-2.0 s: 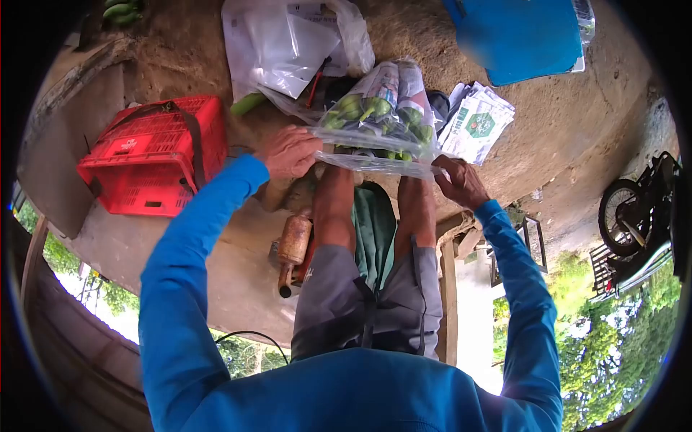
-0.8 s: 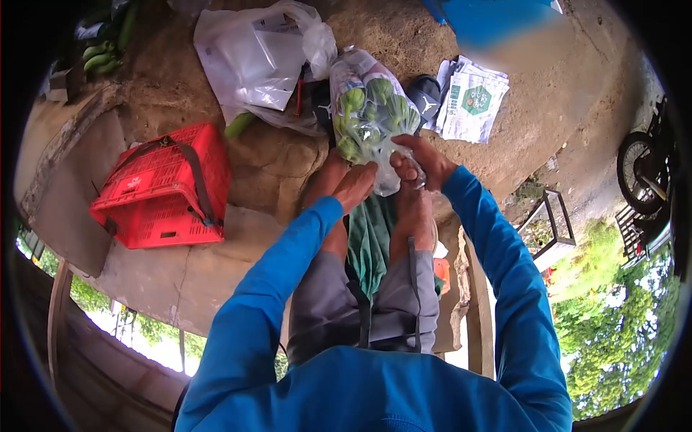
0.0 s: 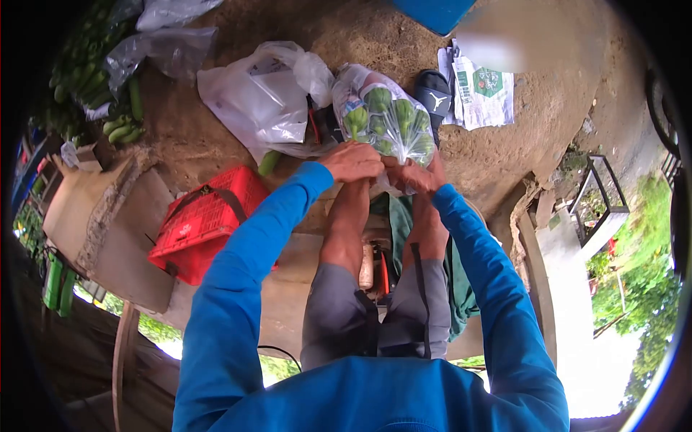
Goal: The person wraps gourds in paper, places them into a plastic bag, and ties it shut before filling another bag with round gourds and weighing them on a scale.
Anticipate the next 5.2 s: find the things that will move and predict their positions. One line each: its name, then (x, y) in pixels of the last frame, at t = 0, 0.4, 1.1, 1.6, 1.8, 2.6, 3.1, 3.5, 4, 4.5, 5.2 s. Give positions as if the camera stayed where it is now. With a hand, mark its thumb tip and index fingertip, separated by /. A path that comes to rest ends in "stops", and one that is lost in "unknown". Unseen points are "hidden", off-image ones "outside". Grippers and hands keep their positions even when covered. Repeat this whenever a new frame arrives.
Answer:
clear plastic bag of wrapped gourds: (381, 117) (396, 121) (406, 123) (404, 122) (403, 122) (402, 122) (401, 121) (404, 123) (399, 121) (390, 119) (389, 115)
left hand: (381, 169)/(371, 170) (402, 173)/(386, 166) (395, 165)/(415, 160) (401, 174)/(412, 163) (407, 174)/(408, 161) (409, 163)/(401, 157) (396, 160)/(420, 154) (394, 174)/(409, 155) (402, 178)/(397, 168) (388, 163)/(393, 165) (389, 178)/(389, 180)
right hand: (393, 164)/(383, 161) (371, 170)/(378, 166) (409, 167)/(394, 167) (402, 162)/(390, 165) (402, 168)/(390, 174) (402, 170)/(404, 166) (405, 171)/(405, 167) (418, 172)/(410, 167) (411, 175)/(399, 166) (400, 190)/(396, 177) (405, 188)/(397, 174)

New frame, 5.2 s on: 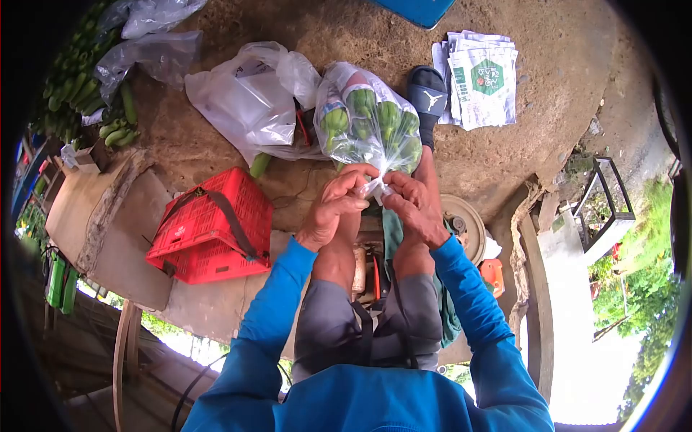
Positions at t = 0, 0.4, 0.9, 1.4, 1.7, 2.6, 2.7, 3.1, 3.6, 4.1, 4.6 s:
clear plastic bag of wrapped gourds: (367, 121) (368, 120) (369, 117) (357, 113) (354, 114) (351, 123) (345, 128) (238, 224) (291, 138) (311, 183) (341, 166)
red utility knife: (302, 124) (302, 124) (302, 124) (302, 124) (302, 124) (302, 124) (302, 124) (302, 124) (303, 117) (311, 113) (316, 113)
left hand: (362, 193)/(364, 194) (365, 180)/(356, 178) (349, 180)/(341, 180) (375, 183)/(367, 184) (395, 163)/(382, 166) (314, 171)/(324, 174) (307, 188)/(315, 190) (301, 215)/(309, 218) (302, 130)/(298, 133) (306, 131)/(299, 128) (307, 121)/(304, 122)
right hand: (386, 200)/(379, 183) (394, 178)/(395, 167) (400, 169)/(410, 166) (378, 186)/(374, 144) (382, 163)/(382, 143) (369, 176)/(381, 155) (357, 188)/(370, 159) (304, 335)/(312, 339) (421, 425)/(464, 394) (371, 337)/(396, 342) (413, 296)/(425, 312)

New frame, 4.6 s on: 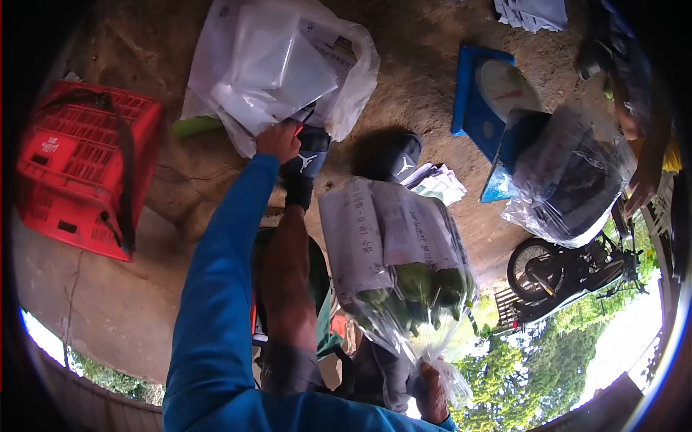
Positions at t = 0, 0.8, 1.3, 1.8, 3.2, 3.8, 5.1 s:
clear plastic bag of wrapped gourds: (398, 265) (395, 259) (430, 299) (563, 265) (561, 220) stops
red utility knife: (299, 126) (302, 129) (282, 73) stops
left hand: (295, 134)/(290, 129) (300, 139)/(292, 132) (249, 139)/(249, 151) (307, 220)/(306, 227) (450, 310)/(447, 296) (456, 267)/(452, 256) (430, 240)/(419, 237)
right hand: (422, 365)/(414, 373) (420, 353)/(407, 359) (466, 392)/(457, 397) (578, 373)/(568, 368) (606, 299)/(602, 278) (507, 351)/(492, 353) (513, 335)/(490, 339)

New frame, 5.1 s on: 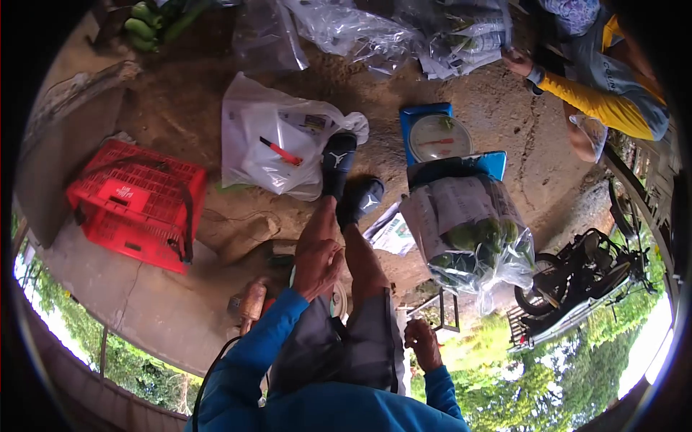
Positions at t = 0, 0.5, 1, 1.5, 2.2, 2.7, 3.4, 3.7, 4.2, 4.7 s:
clear plastic bag of wrapped gourds: (468, 233) (468, 233) (468, 233) (468, 233) (470, 231) (455, 210) (461, 221) (473, 229) (440, 185) (438, 185)
left hand: (339, 252)/(336, 251) (342, 274)/(337, 268) (317, 259)/(311, 249) (336, 188)/(329, 191) (473, 273)/(469, 268) (480, 194)/(468, 181) (490, 202)/(482, 215) (482, 210)/(475, 219) (425, 143)/(427, 152) (415, 146)/(422, 153)
right hand: (423, 319)/(410, 323) (432, 324)/(421, 326) (418, 323)/(408, 325) (389, 336)/(383, 329) (491, 285)/(504, 280) (490, 280)/(498, 280) (502, 302)/(494, 302) (508, 283)/(502, 291) (450, 192)/(451, 196) (444, 163)/(444, 167)

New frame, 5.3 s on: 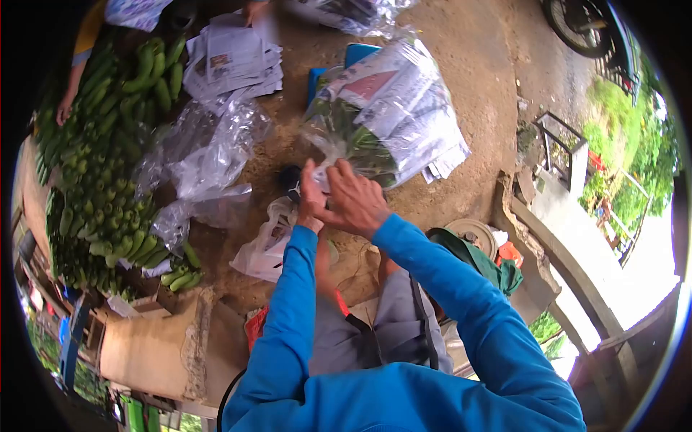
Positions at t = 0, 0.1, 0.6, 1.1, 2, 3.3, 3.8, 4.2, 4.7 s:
clear plastic bag of wrapped gourds: (384, 117) (381, 116) (378, 118) (365, 120) (357, 122) (402, 120) (415, 124) (386, 126) (375, 126)
left hand: (303, 161)/(322, 156) (317, 158)/(337, 158) (307, 145)/(317, 156) (313, 159)/(316, 148) (299, 207)/(302, 194) (355, 202)/(339, 188) (376, 200)/(363, 178) (378, 191)/(364, 168) (378, 170)/(358, 150)
right hand: (315, 204)/(335, 175) (318, 204)/(334, 176) (326, 174)/(330, 159) (324, 156)/(325, 146) (327, 193)/(326, 176) (369, 214)/(364, 189) (364, 244)/(353, 219) (444, 122)/(444, 119) (438, 109)/(440, 109)

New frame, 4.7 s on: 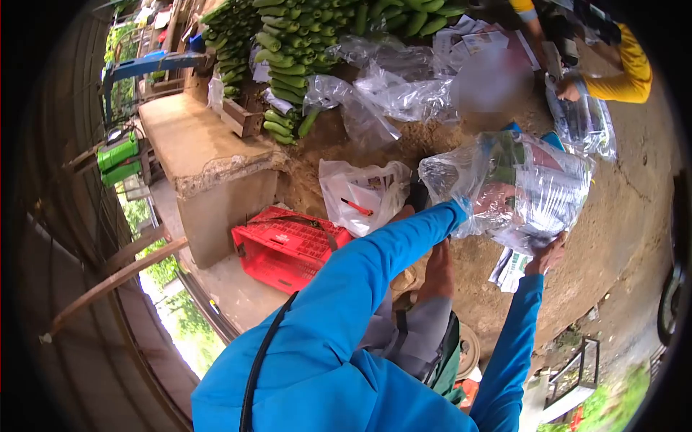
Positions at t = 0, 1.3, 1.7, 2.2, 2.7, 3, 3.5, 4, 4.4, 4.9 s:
clear plastic bag of wrapped gourds: (521, 189) (521, 192) (522, 191) (521, 191) (518, 189) (511, 194) (482, 159) stops
gourd wrapped in white printed paper: hidden (540, 193) (547, 187) (537, 180) (490, 182) (396, 155) (248, 125) (254, 112) (266, 112) (260, 96)
gourd wrapped in paper with a dark band: (259, 63) (259, 63) (259, 63) (259, 63) (259, 63) (259, 63) (259, 63) (248, 100) (250, 97) (264, 85)
left hand: (497, 211)/(499, 189) (509, 186)/(506, 156) (526, 188)/(511, 168) (503, 188)/(497, 171) (460, 174)/(460, 177) (364, 152)/(363, 166) (246, 142)/(251, 150) (263, 117)/(268, 123) (281, 121)/(278, 127) (282, 110)/(298, 110)
right hand: (559, 229)/(558, 234) (567, 220)/(579, 227) (563, 201)/(577, 207) (563, 201)/(576, 206) (562, 205)/(575, 210) (566, 210)/(575, 214) (307, 107)/(307, 97) (273, 112)/(292, 106) (274, 110)/(288, 109) (279, 120)/(287, 120)

